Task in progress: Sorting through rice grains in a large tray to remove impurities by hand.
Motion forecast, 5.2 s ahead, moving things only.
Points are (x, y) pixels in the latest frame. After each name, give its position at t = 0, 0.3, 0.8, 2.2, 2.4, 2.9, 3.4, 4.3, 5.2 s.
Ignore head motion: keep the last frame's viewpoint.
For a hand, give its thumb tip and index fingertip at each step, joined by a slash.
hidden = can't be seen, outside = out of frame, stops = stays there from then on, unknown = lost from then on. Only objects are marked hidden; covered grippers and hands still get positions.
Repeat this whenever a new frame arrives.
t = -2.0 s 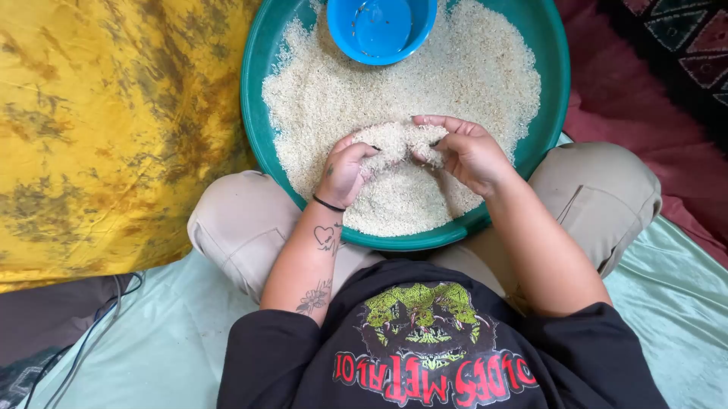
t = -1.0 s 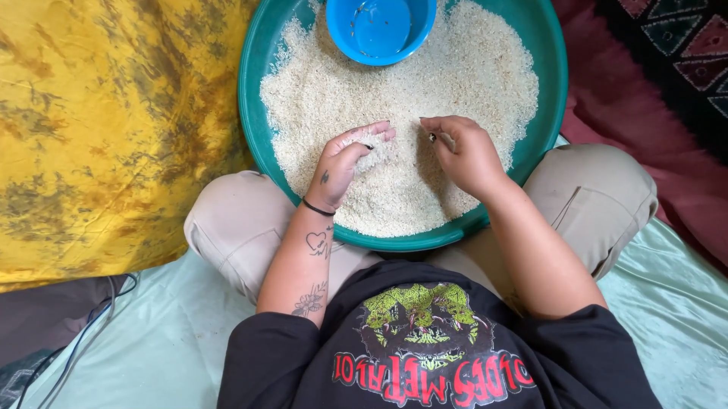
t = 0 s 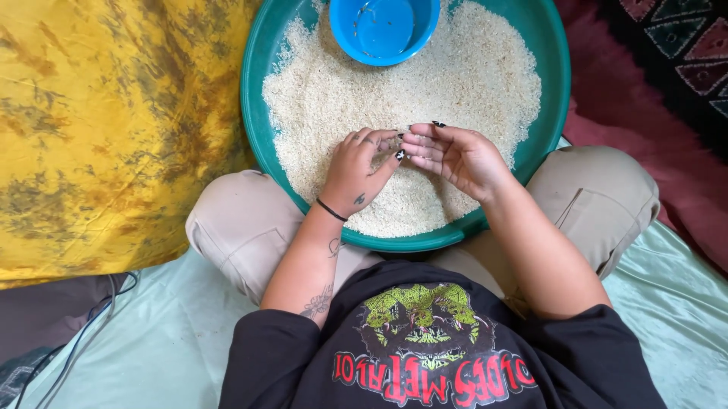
white rice grains: (398, 114) (398, 114) (398, 147) (384, 143) (378, 144) (382, 144) (374, 141) (391, 154) (408, 154)
left hand: (396, 154)/(396, 135) (396, 146)/(396, 139) (399, 170)/(378, 138) (375, 143)/(385, 120) (368, 144)/(387, 120) (372, 148)/(388, 115) (364, 146)/(381, 110) (329, 120)/(409, 118) (348, 138)/(407, 144)
right hand: (439, 127)/(415, 129) (430, 137)/(404, 141) (406, 167)/(415, 140) (449, 123)/(427, 113) (432, 141)/(420, 124) (430, 134)/(400, 148) (443, 121)/(402, 130) (449, 129)/(436, 96) (474, 116)/(401, 108)

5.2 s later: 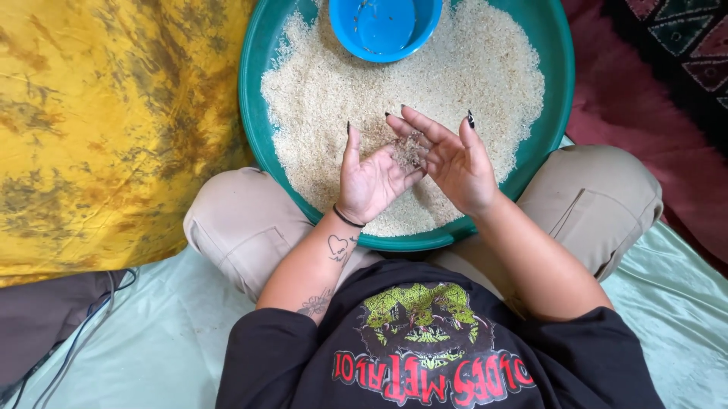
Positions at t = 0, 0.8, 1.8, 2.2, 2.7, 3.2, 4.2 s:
white rice grains: (407, 152) (391, 150) (399, 118) stops
left hand: (347, 136)/(406, 143) (384, 143)/(393, 110) (348, 124)/(395, 109) (384, 186)/(375, 178) (381, 148)/(388, 151) (378, 142)/(381, 143) (375, 130)/(385, 139)
right hand: (474, 114)/(401, 107) (421, 143)/(414, 122) (456, 125)/(413, 110) (415, 171)/(416, 153) (427, 145)/(414, 134) (445, 132)/(428, 112) (424, 133)/(401, 137)

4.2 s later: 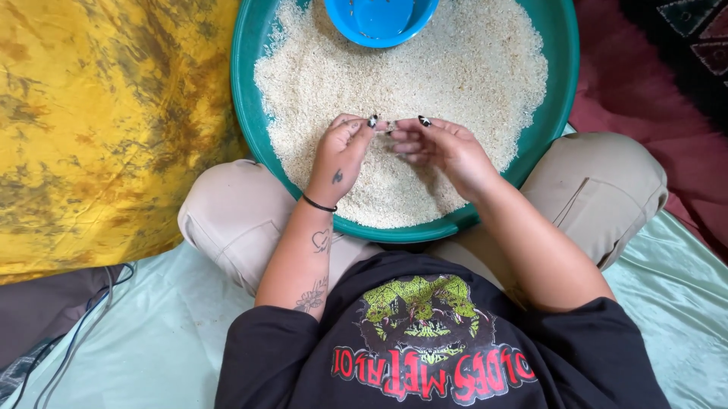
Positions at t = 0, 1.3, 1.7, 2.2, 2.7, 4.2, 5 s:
white rice grains: (398, 105) (391, 150) (399, 151) (398, 128) (393, 154) (391, 139) (373, 141)
left hand: (373, 122)/(384, 131) (388, 205)/(383, 181) (380, 175)/(380, 169) (387, 164)/(385, 138) (396, 175)/(349, 146) (366, 121)/(359, 117) (356, 137)/(376, 112)
right hand: (424, 125)/(400, 129) (414, 195)/(399, 171) (441, 175)/(437, 162) (423, 152)/(410, 132) (410, 182)/(425, 159) (413, 138)/(421, 120) (455, 157)/(442, 108)

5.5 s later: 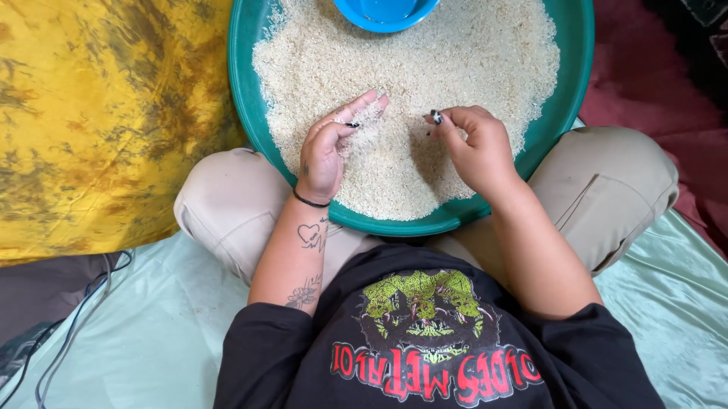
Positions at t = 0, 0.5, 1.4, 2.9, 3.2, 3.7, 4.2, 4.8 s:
white rice grains: (364, 122) (407, 102) (407, 102) (402, 147) (400, 147) (396, 94) stops
left hand: (349, 131)/(371, 92) (374, 122)/(379, 93) (361, 128)/(371, 118) (376, 120)/(414, 128) (383, 132)/(416, 127) (378, 141)/(383, 136) (390, 146)/(389, 144) (378, 137)/(388, 127)
right hand: (442, 122)/(431, 130) (389, 157)/(383, 153) (378, 165)/(376, 161) (475, 113)/(429, 90) (453, 121)/(435, 90) (414, 155)/(415, 144) (417, 140)/(414, 140) (439, 121)/(415, 114)

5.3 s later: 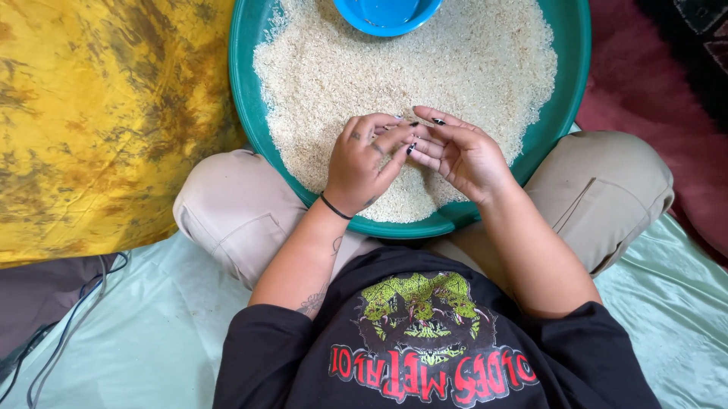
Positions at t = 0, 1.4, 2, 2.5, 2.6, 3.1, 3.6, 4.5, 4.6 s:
white rice grains: (404, 97) (404, 97) (404, 97) (389, 135) (389, 133) (388, 137) (388, 138) (390, 147) (390, 147)
left hand: (405, 145)/(415, 132) (386, 128)/(394, 121) (392, 156)/(365, 125) (386, 139)/(388, 121) (382, 131)/(385, 120) (375, 130)/(388, 111) (375, 131)/(396, 108) (383, 137)/(405, 115) (383, 138)/(403, 116)
right hand: (440, 128)/(420, 110) (445, 115)/(407, 122) (426, 107)/(426, 81) (422, 144)/(413, 127) (427, 136)/(416, 115) (446, 135)/(424, 106) (444, 130)/(424, 109) (423, 125)/(419, 128) (429, 121)/(423, 127)

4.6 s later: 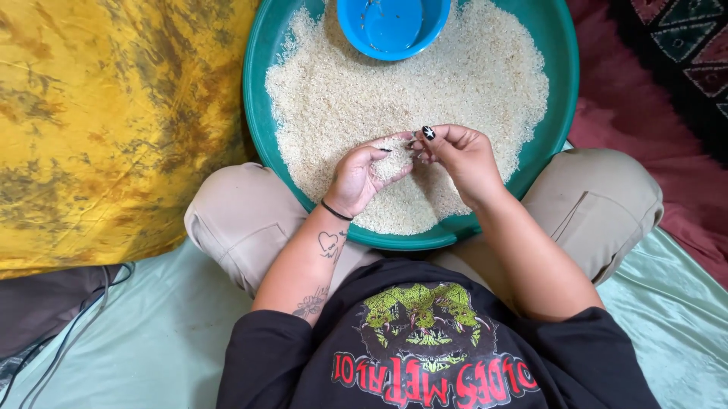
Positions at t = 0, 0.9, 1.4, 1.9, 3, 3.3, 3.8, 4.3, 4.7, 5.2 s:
white rice grains: (391, 158) (403, 108) (403, 108) (403, 108) (403, 108) (403, 108) (403, 108) (392, 124) (400, 123) (393, 136)
left hand: (384, 152)/(403, 132) (418, 167)/(430, 151) (416, 160)/(417, 158) (401, 146)/(398, 148) (398, 141)/(398, 141) (394, 140)/(402, 136) (344, 144)/(338, 83) (399, 140)/(374, 110) (376, 144)/(372, 124) (388, 147)/(404, 106)
right hand: (428, 136)/(423, 141) (461, 115)/(410, 125) (451, 130)/(408, 119) (420, 146)/(415, 138) (454, 122)/(404, 126) (465, 115)/(413, 124) (473, 16)/(440, 4) (398, 153)/(407, 118) (446, 144)/(434, 106) (431, 128)/(424, 120)

